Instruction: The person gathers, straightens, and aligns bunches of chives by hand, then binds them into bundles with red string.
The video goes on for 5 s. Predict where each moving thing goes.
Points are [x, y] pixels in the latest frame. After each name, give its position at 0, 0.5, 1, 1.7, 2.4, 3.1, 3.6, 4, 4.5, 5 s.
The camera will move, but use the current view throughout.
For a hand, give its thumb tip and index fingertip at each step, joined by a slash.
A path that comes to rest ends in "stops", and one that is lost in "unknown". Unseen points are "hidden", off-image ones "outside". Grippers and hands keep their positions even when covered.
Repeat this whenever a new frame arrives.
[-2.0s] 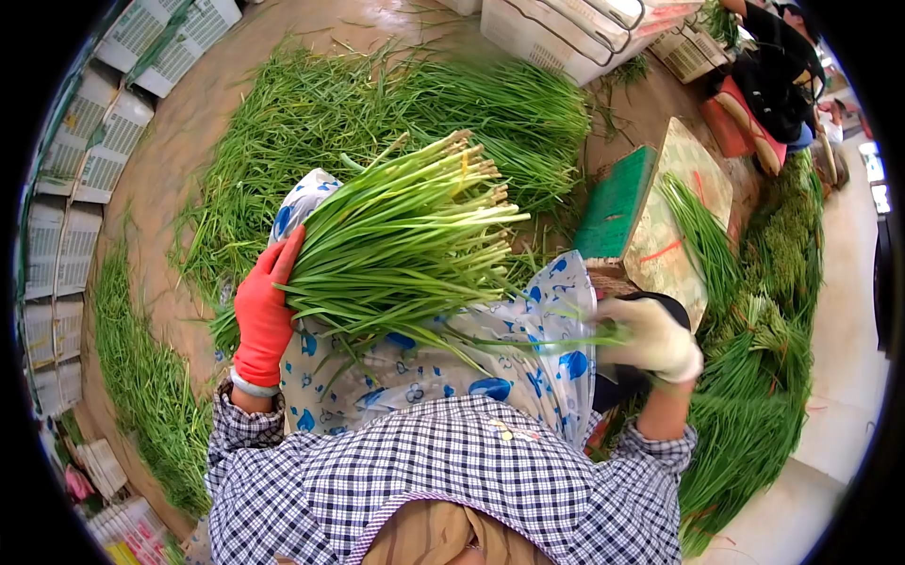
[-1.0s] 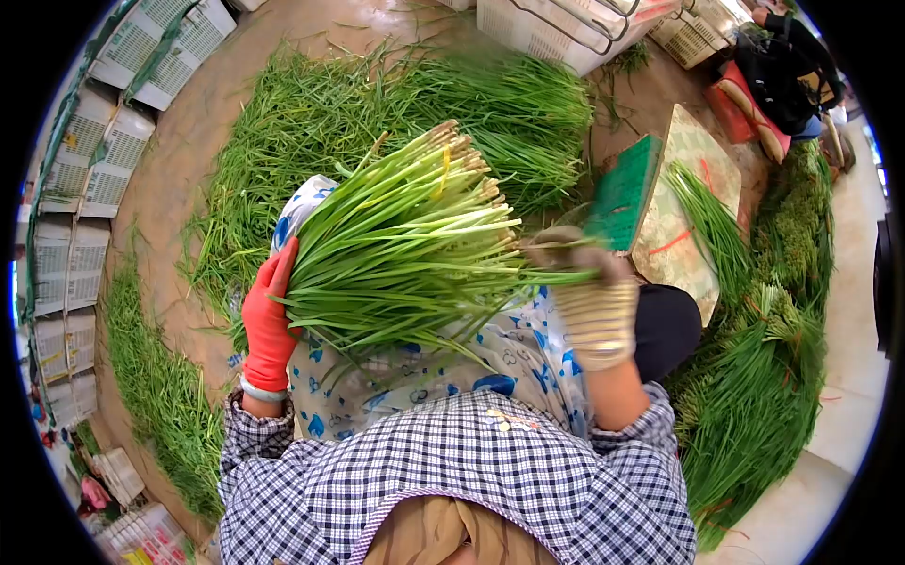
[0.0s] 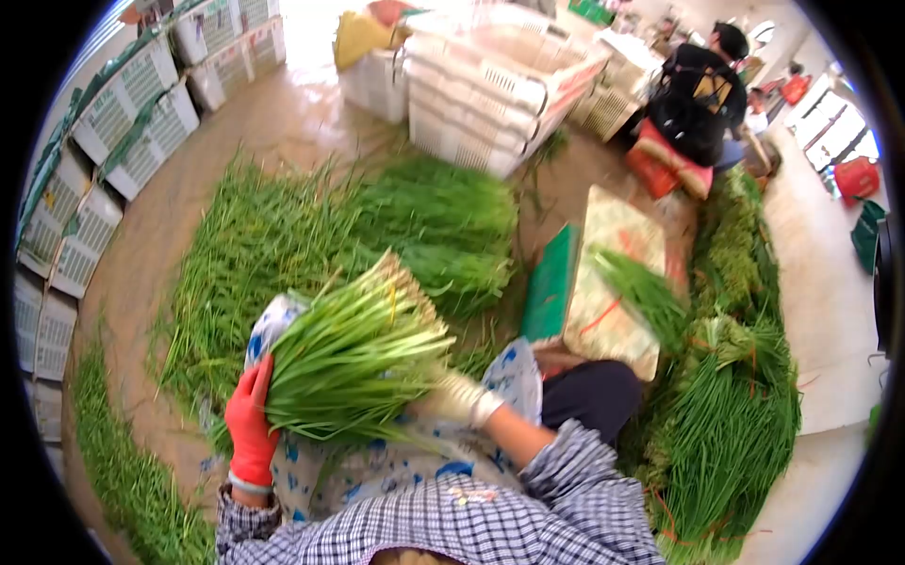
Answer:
bunch of green chives: [353, 356] [350, 366] [344, 389] [347, 393] [318, 402] [325, 394] [353, 396] [348, 390] [350, 376] [332, 393]
left hand: [272, 396]/[267, 354] [278, 402]/[272, 367] [271, 401]/[273, 374] [277, 400]/[287, 372] [279, 401]/[293, 374] [277, 402]/[284, 370] [279, 404]/[288, 376] [278, 407]/[274, 376] [284, 436]/[290, 398] [326, 495]/[352, 477]
right hand: [414, 406]/[406, 365] [412, 327]/[403, 256] [394, 357]/[372, 332] [407, 334]/[401, 289] [352, 378]/[352, 356] [366, 373]/[369, 362] [456, 320]/[418, 278] [467, 318]/[454, 319] [389, 304]/[370, 276] [496, 260]/[484, 257]

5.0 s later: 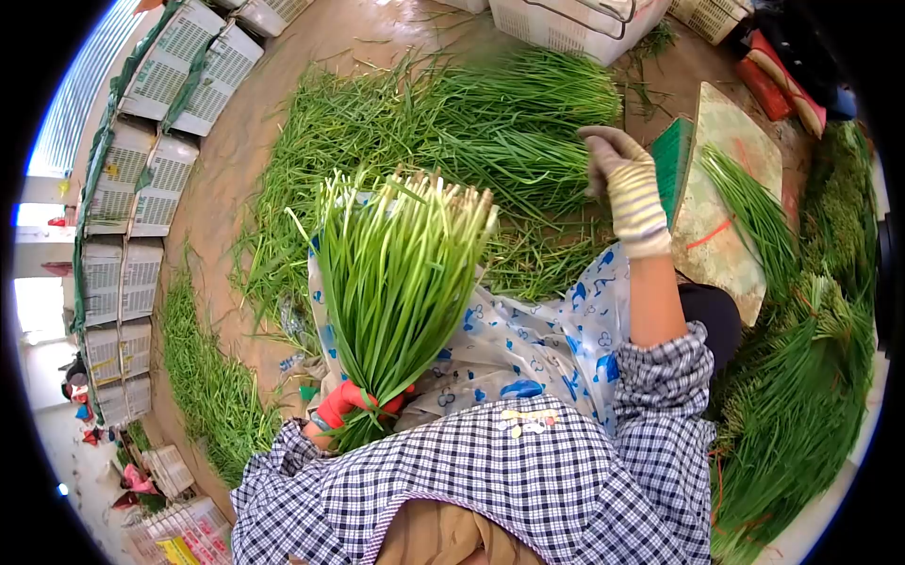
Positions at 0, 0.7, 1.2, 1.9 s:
bunch of green chives: [393, 290] [397, 303] [405, 308] [412, 312]
left hand: [370, 404]/[406, 386] [380, 420]/[396, 382] stops
right hand: [591, 138]/[577, 135] [456, 232]/[471, 208] [405, 230]/[405, 173] [398, 220]/[419, 195]

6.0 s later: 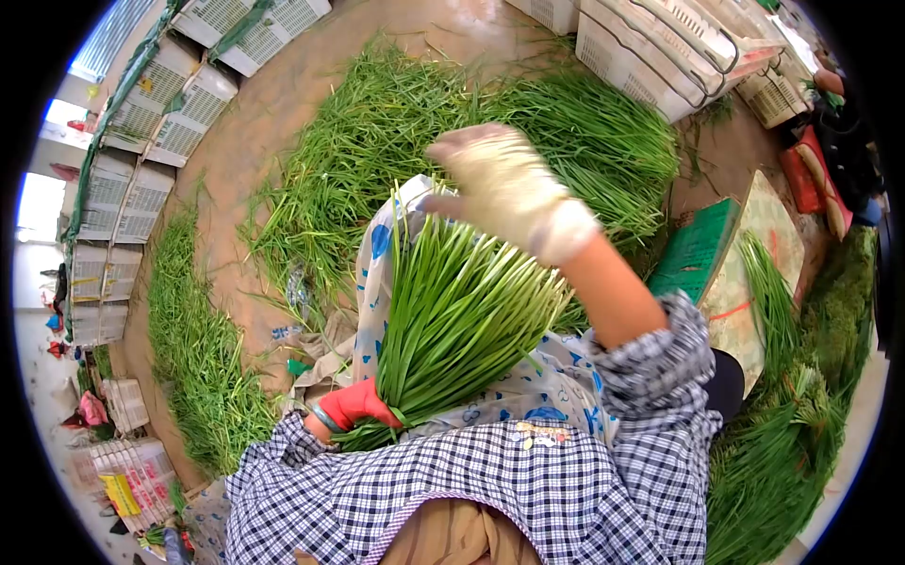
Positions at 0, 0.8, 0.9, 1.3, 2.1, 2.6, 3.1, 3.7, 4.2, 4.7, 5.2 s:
bunch of green chives: [450, 318] [447, 306] [445, 306] [448, 304] [452, 313] [452, 308] [507, 274] [404, 208] [523, 343] stops
left hand: [405, 431]/[435, 385] [401, 423]/[416, 383] [390, 413]/[403, 372] [401, 211]/[399, 176] [509, 261]/[517, 172] [506, 245]/[517, 174] [222, 85]/[244, 49] unknown
right hand: [429, 199]/[441, 154] [561, 282]/[504, 259] [544, 267]/[497, 256] [509, 257]/[500, 237] [518, 233]/[507, 221] [527, 239]/[528, 219] [808, 229]/[794, 183] [530, 39]/[497, 58] [605, 301]/[595, 274] [609, 300]/[605, 251] [758, 302]/[743, 277]

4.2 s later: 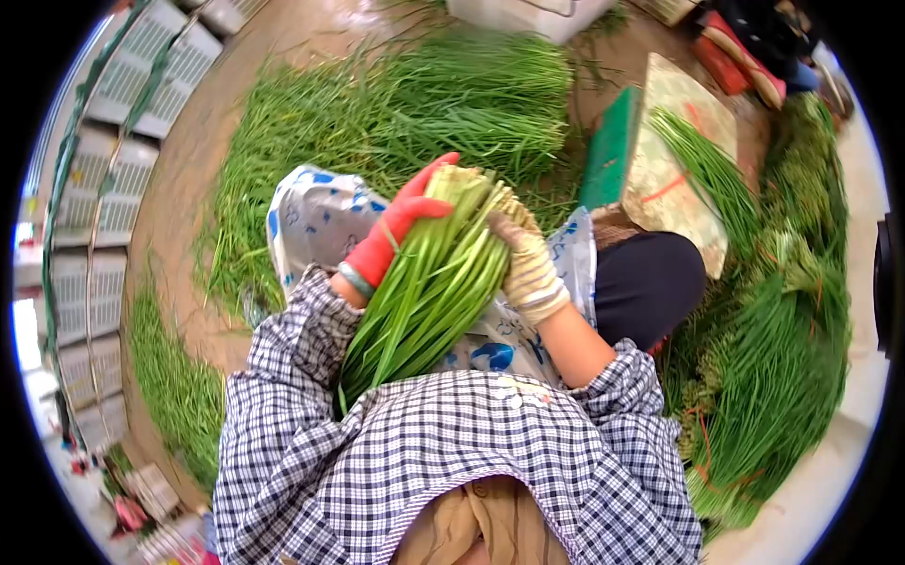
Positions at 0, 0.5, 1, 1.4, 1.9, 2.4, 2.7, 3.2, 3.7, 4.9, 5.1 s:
bunch of green chives: [427, 282] [426, 281] [437, 280] [432, 281] [450, 275] [414, 310] [568, 135] [811, 143] [785, 216] [757, 203] [748, 198]
left hand: [444, 204]/[461, 158] [390, 272]/[423, 273] [385, 273]/[415, 269] [389, 281]/[433, 268] [402, 302]/[435, 269] [421, 303]/[453, 297] [357, 290]/[405, 275] [399, 240]/[406, 192] [467, 187]/[471, 136] [683, 183]/[721, 138] [684, 181]/[718, 139]
right hand: [492, 211]/[478, 190] [483, 206]/[474, 163] [621, 125]/[588, 107] [451, 214]/[438, 134] [601, 208]/[543, 175] [449, 224]/[420, 168] unknown

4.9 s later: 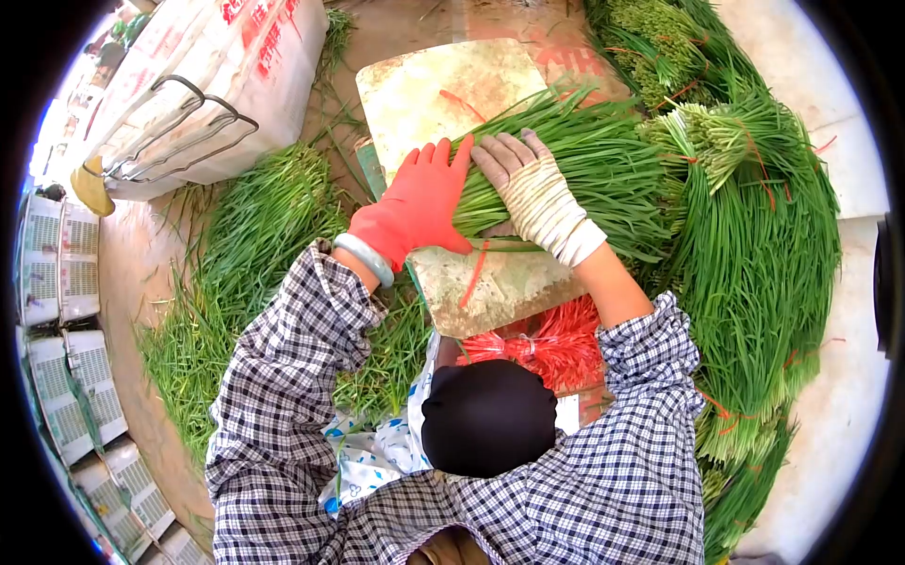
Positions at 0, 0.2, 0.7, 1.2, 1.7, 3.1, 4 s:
bunch of green chives: [573, 172] [554, 175] [553, 173] [550, 177] [531, 147] stops
bunch of green chives: hidden hidden hidden hidden hidden [316, 286] [196, 269]
piece of red string: [475, 273] [475, 273] [506, 268] [493, 291] [470, 308] stops
left hand: [461, 238]/[465, 134] [461, 233]/[465, 137] [469, 223]/[468, 149] [456, 230]/[461, 158] [410, 275]/[357, 195] [323, 301]/[311, 253] [254, 314]/[201, 288]
right hand: [492, 225]/[476, 150] [480, 282]/[464, 247] [521, 326]/[519, 317] [463, 122]/[478, 117] [275, 173]/[254, 133] [266, 280]/[246, 237] [147, 258]/[147, 225]

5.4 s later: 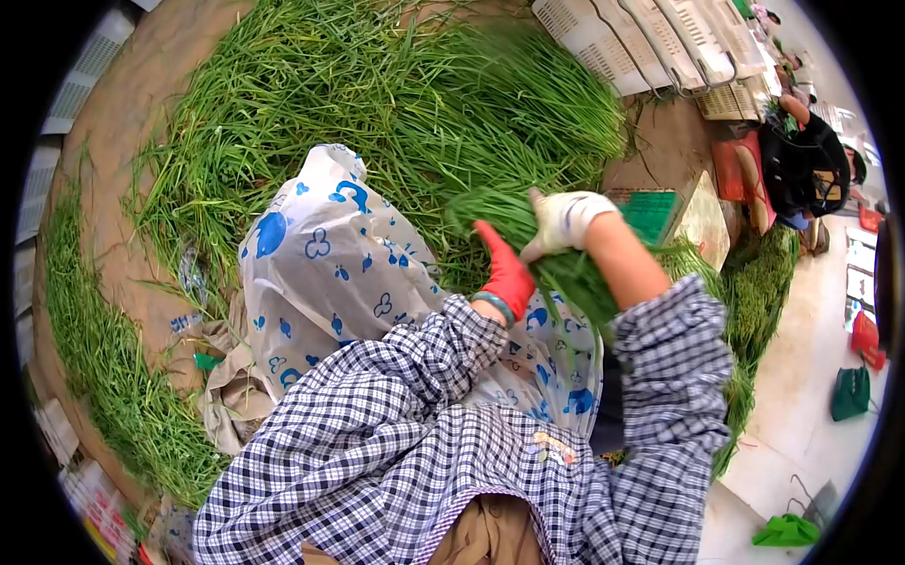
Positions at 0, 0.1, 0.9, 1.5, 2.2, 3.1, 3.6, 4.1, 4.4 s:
bunch of green chives: [544, 254] [544, 265] [625, 301] [569, 328] [551, 301] [506, 278] [543, 312] [498, 271] [494, 281]
left hand: [480, 221]/[536, 230] [488, 226]/[541, 240] [551, 386]/[579, 340] [486, 445]/[520, 381] [479, 405]/[495, 333] [450, 416]/[457, 355] [439, 394]/[455, 333] [385, 353]/[425, 300] [380, 344]/[438, 302]
right hand: [532, 261]/[542, 193] [527, 268]/[530, 208] [736, 269]/[696, 205] [760, 320]/[771, 278] [651, 317]/[668, 289] [635, 280]/[655, 226] [612, 309]/[632, 247] [654, 340]/[671, 309] [548, 271]/[574, 226]

